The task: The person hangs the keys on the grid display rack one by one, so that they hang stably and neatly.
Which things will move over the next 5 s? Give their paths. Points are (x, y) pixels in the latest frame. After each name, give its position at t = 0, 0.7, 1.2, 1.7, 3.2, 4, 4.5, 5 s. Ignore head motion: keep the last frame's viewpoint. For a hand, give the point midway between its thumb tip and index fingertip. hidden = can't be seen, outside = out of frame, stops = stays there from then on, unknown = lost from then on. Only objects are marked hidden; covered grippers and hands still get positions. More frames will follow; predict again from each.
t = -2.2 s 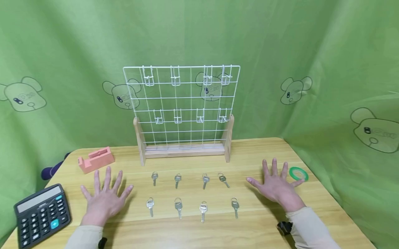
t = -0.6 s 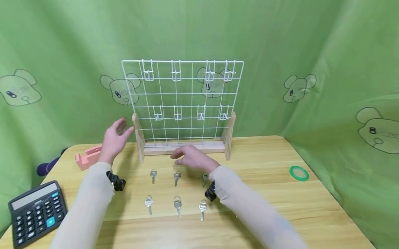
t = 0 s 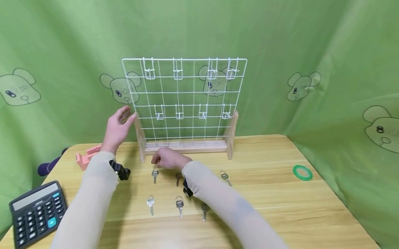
metal key with ring: (155, 175) (155, 176) (153, 175) (153, 167) (156, 136) (151, 106) (150, 96) (148, 85)
right hand: (166, 165) (167, 169) (166, 166) (164, 159) (167, 128) (163, 97) (161, 86) (159, 76)

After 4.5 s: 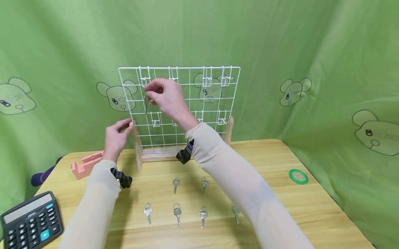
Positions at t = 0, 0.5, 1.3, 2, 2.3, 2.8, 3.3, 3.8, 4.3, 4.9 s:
metal key with ring: (146, 102) (144, 92) (145, 88) stops
right hand: (157, 93) (155, 83) (156, 84) (167, 126) (177, 144) (188, 161) (191, 170) (188, 175) stops

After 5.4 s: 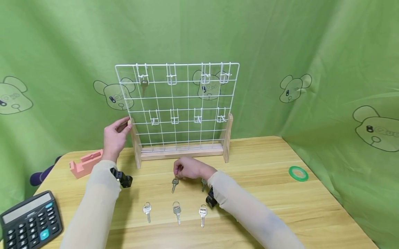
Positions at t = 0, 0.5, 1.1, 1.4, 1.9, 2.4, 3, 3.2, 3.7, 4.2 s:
metal key with ring: (175, 183) (178, 178) (181, 169) (180, 163) (180, 156) (180, 149) (181, 135) (180, 130) (179, 120) (178, 107)
right hand: (188, 175) (188, 169) (190, 160) (189, 156) (189, 149) (189, 140) (191, 126) (191, 122) (190, 110) (188, 97)

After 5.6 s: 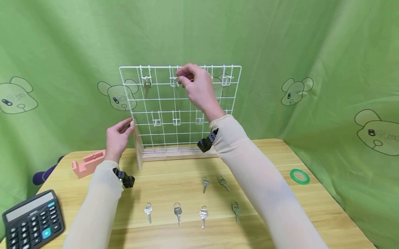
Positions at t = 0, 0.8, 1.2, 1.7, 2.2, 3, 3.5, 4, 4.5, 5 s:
right hand: (188, 78) (190, 90) (197, 108) (204, 129) (214, 148) (216, 170) (214, 175) (213, 176) (214, 176) (215, 173)

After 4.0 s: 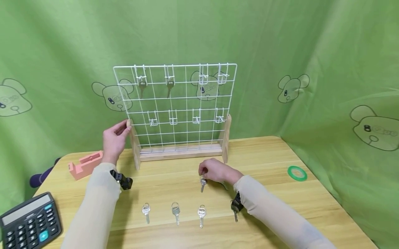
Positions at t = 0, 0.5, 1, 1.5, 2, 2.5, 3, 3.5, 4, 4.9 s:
metal key with ring: (203, 183) (204, 183) (203, 180) (202, 176) (202, 172) (202, 162) (204, 148) (206, 133) (206, 121) (208, 96)
right hand: (211, 175) (212, 175) (213, 172) (212, 169) (212, 163) (212, 155) (214, 141) (217, 126) (218, 114) (219, 87)

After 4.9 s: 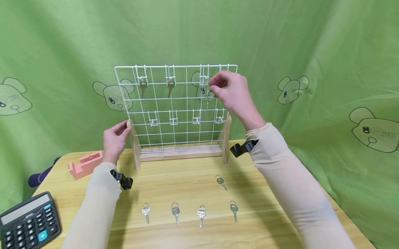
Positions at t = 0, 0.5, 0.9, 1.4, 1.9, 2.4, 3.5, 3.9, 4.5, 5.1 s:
metal key with ring: (208, 97) (208, 90) (208, 86) (206, 87) stops
right hand: (220, 88) (220, 80) (221, 79) (221, 81) (218, 105) (222, 137) (229, 168) (229, 172) stops

